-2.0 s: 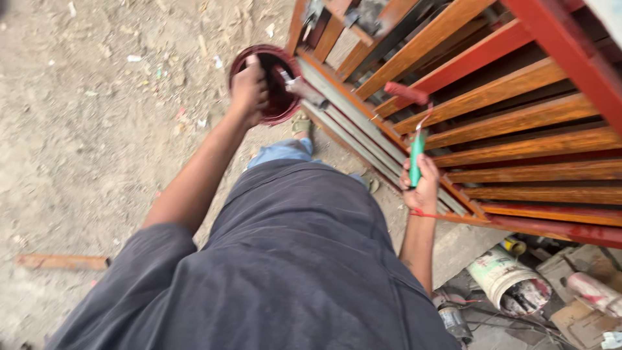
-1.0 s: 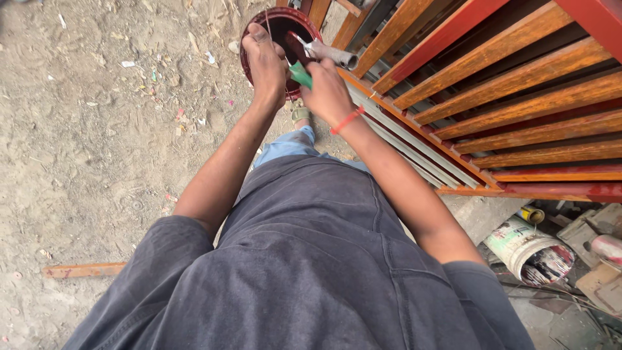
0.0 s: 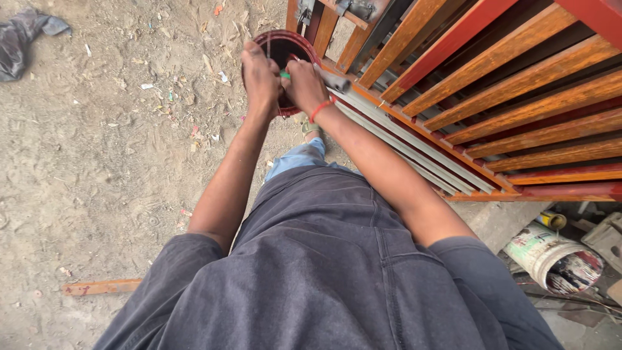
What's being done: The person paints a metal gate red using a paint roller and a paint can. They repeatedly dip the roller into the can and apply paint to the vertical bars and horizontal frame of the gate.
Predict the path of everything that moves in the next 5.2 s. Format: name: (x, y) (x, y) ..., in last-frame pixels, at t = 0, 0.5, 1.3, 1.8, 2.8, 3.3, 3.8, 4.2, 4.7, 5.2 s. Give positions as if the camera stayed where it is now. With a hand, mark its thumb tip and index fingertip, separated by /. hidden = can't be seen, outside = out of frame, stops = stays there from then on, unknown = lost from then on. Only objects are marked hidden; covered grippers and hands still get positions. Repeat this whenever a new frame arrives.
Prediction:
red paint can with brush: (282, 72) (276, 56) (285, 52) (282, 60) (286, 63) (280, 90) (237, 119) (255, 104) (293, 84) (225, 61)
green-handled paint roller: (287, 71) (320, 85) (333, 83) (346, 74) (425, 85) (409, 145) (409, 123) (436, 107) (470, 113) (417, 144)
left hand: (247, 42)/(263, 52) (230, 43)/(251, 41) (236, 40)/(259, 40) (233, 39)/(256, 41) (245, 46)/(265, 49) (226, 68)/(247, 71) (168, 121)/(196, 124) (197, 100)/(220, 107) (238, 68)/(257, 79) (160, 45)/(172, 54)
right hand: (284, 77)/(290, 75) (345, 111)/(348, 102) (344, 107)/(356, 115) (356, 102)/(364, 113) (431, 108)/(416, 124) (412, 142)/(404, 148) (408, 123)/(405, 127) (440, 111)/(431, 115) (465, 127)/(449, 132) (411, 156)/(402, 157)

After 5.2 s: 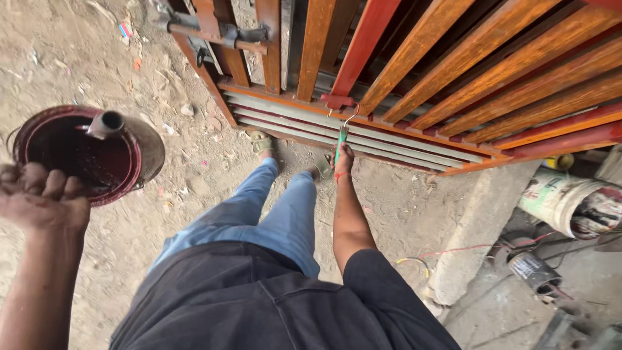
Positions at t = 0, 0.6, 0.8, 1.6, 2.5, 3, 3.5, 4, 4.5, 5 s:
red paint can with brush: (87, 154) (109, 141) (113, 142) (157, 135) (114, 147) (148, 164) (155, 166) (134, 168) (137, 182) (194, 154)
green-handled paint roller: (344, 124) (356, 121) (357, 116) (439, 35) (375, 103) (387, 53) (410, 12) (366, 78) (359, 130) (356, 93)
left hand: (1, 177)/(18, 180) (17, 162)/(29, 163) (20, 155)/(34, 156) (70, 139)/(100, 140) (39, 166)/(48, 171) (46, 185)/(82, 180) (62, 184)/(98, 180) (34, 200)/(66, 198) (52, 212)/(61, 230) (95, 176)/(129, 179)
right hand: (344, 138)/(336, 143) (356, 124)/(348, 133) (360, 114)/(356, 116) (450, 48)/(437, 59) (375, 115)/(363, 125) (393, 55)/(388, 63) (416, 37)/(396, 46) (366, 98)/(355, 102) (359, 139)/(352, 142) (361, 91)/(359, 96)

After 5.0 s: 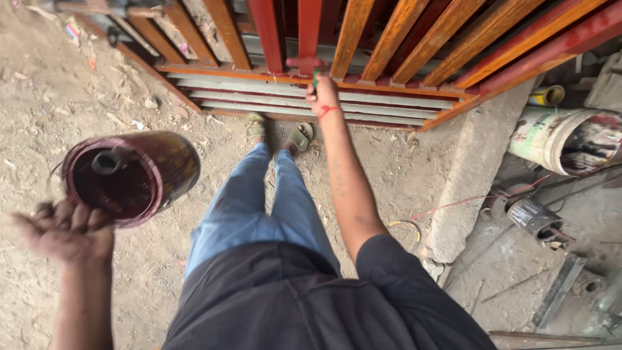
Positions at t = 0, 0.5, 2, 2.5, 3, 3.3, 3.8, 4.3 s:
red paint can with brush: (129, 177) (117, 188) (122, 179) (156, 167) (136, 172) (144, 166) (147, 174) (131, 180)
green-handled paint roller: (314, 75) (329, 94) (360, 79) (367, 68) (347, 91) (341, 107) (338, 89) (359, 36)
left hand: (10, 223)/(50, 220) (10, 228)/(41, 232) (18, 214)/(56, 206) (50, 202)/(86, 201) (35, 219)/(71, 222) (37, 209)/(76, 217) (55, 208)/(91, 211) (37, 211)/(72, 209)
right hand: (319, 72)/(317, 78) (329, 110)/(321, 111) (367, 78)/(365, 83) (365, 92)/(357, 102) (340, 113)/(335, 118) (336, 121)/(331, 126) (340, 93)/(335, 101) (371, 32)/(368, 36)

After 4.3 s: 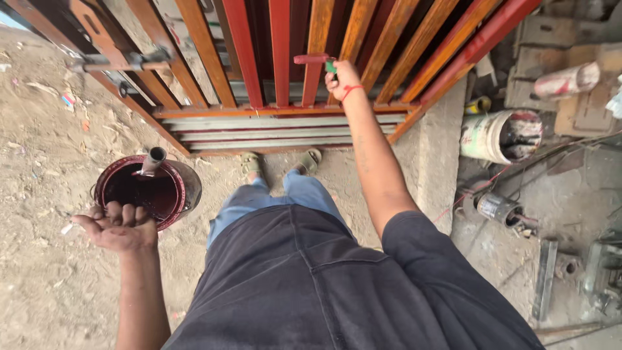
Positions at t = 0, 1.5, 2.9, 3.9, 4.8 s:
red paint can with brush: (148, 192) (251, 138) (278, 127) (269, 131) (274, 140)
green-handled paint roller: (325, 64) (388, 82) (379, 50) outside (364, 102)
left hand: (70, 221)/(100, 217) (208, 144)/(224, 147) (233, 136)/(251, 141) (223, 129)/(242, 137) (228, 154)/(247, 157)
right hand: (334, 61)/(332, 64) (395, 97)/(388, 106) (386, 53)/(382, 58) (427, 6)/(414, 15) (363, 101)/(361, 107)

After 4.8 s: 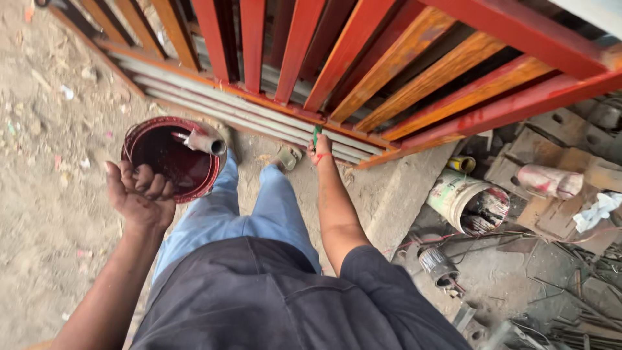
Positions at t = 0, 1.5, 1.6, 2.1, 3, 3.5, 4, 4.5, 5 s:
red paint can with brush: (172, 158) (173, 161) (177, 161) (170, 169) (185, 165) (195, 168) (209, 160) (202, 147) (206, 146)
green-handled paint roller: (316, 128) (361, 91) (353, 116) (332, 127) (379, 73) (431, 34) (403, 69) (336, 121) (360, 92)
left hand: (103, 162)/(129, 171) (105, 159)/(133, 167) (111, 159)/(137, 168) (89, 176)/(123, 186) (125, 162)/(154, 172) (136, 164)/(163, 173) (152, 154)/(177, 161) (149, 149)/(171, 160) (155, 138)/(177, 148)
right hand: (316, 127)/(311, 133) (365, 112)/(354, 120) (357, 127)/(350, 133) (335, 124)/(334, 126) (394, 78)/(382, 82) (450, 42)/(431, 48) (403, 90)/(391, 96) (338, 116)/(338, 118) (372, 94)/(364, 98)

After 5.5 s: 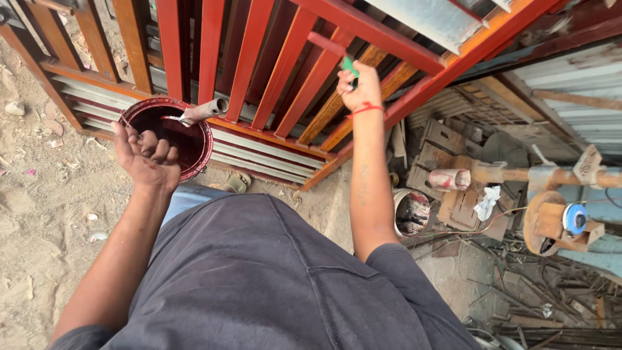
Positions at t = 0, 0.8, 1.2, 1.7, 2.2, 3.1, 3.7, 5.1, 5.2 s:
red paint can with brush: (165, 139) (170, 143) (184, 147) (181, 155) (184, 155) (224, 151) (220, 158) (193, 171) (191, 172)
green-handled paint roller: (342, 58) (337, 129) (335, 113) (339, 43) (328, 113) (315, 148) (329, 124) (366, 75) (367, 73)
left hand: (110, 126)/(134, 140) (120, 126)/(141, 140) (134, 140)/(151, 151) (124, 151)/(148, 162) (121, 153)/(147, 163) (169, 154)/(188, 169) (164, 155)/(185, 171) (135, 168)/(159, 178) (134, 170)/(158, 180)
right hand: (356, 61)/(346, 69) (340, 138)/(332, 141) (340, 123)/(333, 128) (347, 50)/(341, 56) (328, 134)/(320, 136) (314, 144)/(314, 147) (330, 134)/(326, 138) (367, 82)/(359, 89) (368, 82)/(359, 88)

